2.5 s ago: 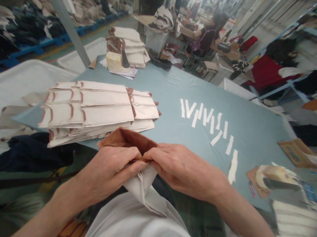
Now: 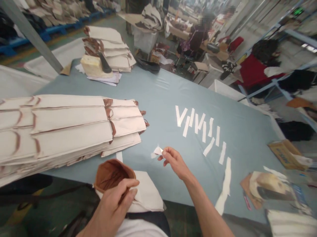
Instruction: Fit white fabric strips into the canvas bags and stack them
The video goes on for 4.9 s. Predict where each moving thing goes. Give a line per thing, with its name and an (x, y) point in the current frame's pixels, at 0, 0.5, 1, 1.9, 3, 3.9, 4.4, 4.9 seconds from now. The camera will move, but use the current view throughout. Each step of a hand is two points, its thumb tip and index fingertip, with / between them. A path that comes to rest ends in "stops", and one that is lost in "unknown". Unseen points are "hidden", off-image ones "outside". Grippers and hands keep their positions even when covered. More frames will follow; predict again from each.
cream canvas bag with brown lining: (133, 190) (134, 236) (107, 235) outside outside outside (99, 227) (98, 223)
white fabric strip: (158, 151) (114, 212) (110, 222) outside outside outside (94, 230) (96, 220)
left hand: (134, 187)/(137, 186) (121, 218)/(142, 183) (114, 220)/(127, 213) (104, 229)/outside (97, 218)/(103, 217) (25, 224)/(72, 224) (95, 211)/(94, 222) (97, 203)/(98, 216)
right hand: (160, 151)/(162, 157) (149, 215)/(154, 215) (145, 207)/(150, 211) (107, 228)/(103, 219) (100, 227)/(85, 229) (116, 210)/(116, 216) (121, 199)/(123, 198) (120, 198)/(122, 198)

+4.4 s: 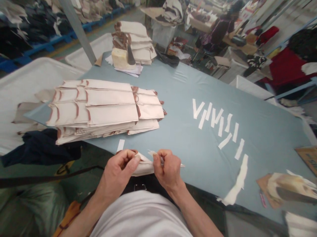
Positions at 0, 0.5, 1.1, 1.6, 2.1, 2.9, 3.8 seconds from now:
cream canvas bag with brown lining: (143, 167) (140, 166) (144, 166) (137, 164) (138, 167) (138, 174) (140, 179)
white fabric strip: (149, 157) (147, 156) (159, 160) (151, 156) (152, 159) (152, 159) (152, 166)
left hand: (140, 155)/(137, 165) (140, 152)/(138, 163) (145, 144)/(136, 163) (143, 146)/(131, 164) (141, 149)/(136, 166) unknown
right hand: (155, 155)/(154, 157) (153, 155)/(152, 158) (159, 152)/(161, 161) (147, 151)/(152, 159) (145, 155)/(149, 161) (145, 156)/(149, 159) (145, 162)/(151, 167)

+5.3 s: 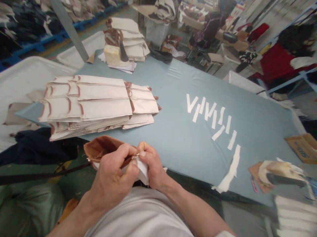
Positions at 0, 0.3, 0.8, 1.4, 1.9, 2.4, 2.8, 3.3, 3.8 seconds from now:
cream canvas bag with brown lining: (113, 150) (128, 171) (128, 167) (124, 165) (127, 156) (127, 151) (129, 150) (130, 152) (129, 159)
white fabric strip: (142, 169) (139, 165) (146, 169) (138, 173) (138, 174) (141, 173) (139, 177) (143, 187) (134, 176)
left hand: (131, 159)/(138, 163) (128, 152)/(133, 158) (128, 150)/(136, 158) (122, 149)/(126, 153) (123, 154)/(135, 157) (126, 151)/(132, 151) (132, 152)/(129, 163) (133, 158)/(119, 172) (113, 151)/(109, 167)
right hand: (136, 154)/(143, 159) (132, 147)/(137, 152) (149, 137)/(142, 129) (126, 152)/(142, 148) (129, 150)/(139, 152) (139, 151)/(142, 154) (137, 153)/(141, 160) (129, 163)/(145, 163) (125, 147)/(135, 155)

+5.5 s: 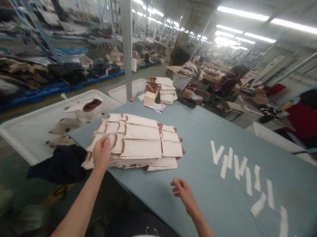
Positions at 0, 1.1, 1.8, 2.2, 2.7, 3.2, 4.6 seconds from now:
cream canvas bag with brown lining: (141, 149) (148, 133) (234, 169) (212, 195) (187, 222) (189, 235) outside
right hand: (172, 177)/(172, 182) (170, 132)/(167, 136) outside/(296, 193) (262, 221)/(237, 201) outside (226, 231)/outside (175, 236)/outside

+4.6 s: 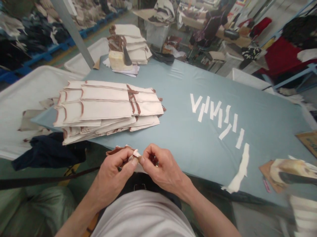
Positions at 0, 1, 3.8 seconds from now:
cream canvas bag with brown lining: (136, 160) (142, 169) (140, 184)
left hand: (137, 156)/(134, 168) (136, 154)/(141, 166) unknown
right hand: (138, 158)/(146, 164) (127, 177)/(132, 144) (129, 189)/(150, 173)

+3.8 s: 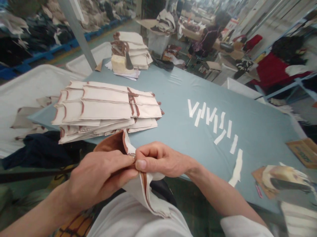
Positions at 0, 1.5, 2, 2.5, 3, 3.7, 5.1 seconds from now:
cream canvas bag with brown lining: (139, 178) (140, 173) (143, 178) (144, 184) (142, 174) (152, 165) (136, 163)
right hand: (130, 179)/(148, 170) (140, 163)/(149, 168) (138, 161)/(152, 165) (143, 181)/(153, 178) (160, 149)/(156, 150) (164, 140)/(165, 142) (134, 149)/(146, 145)

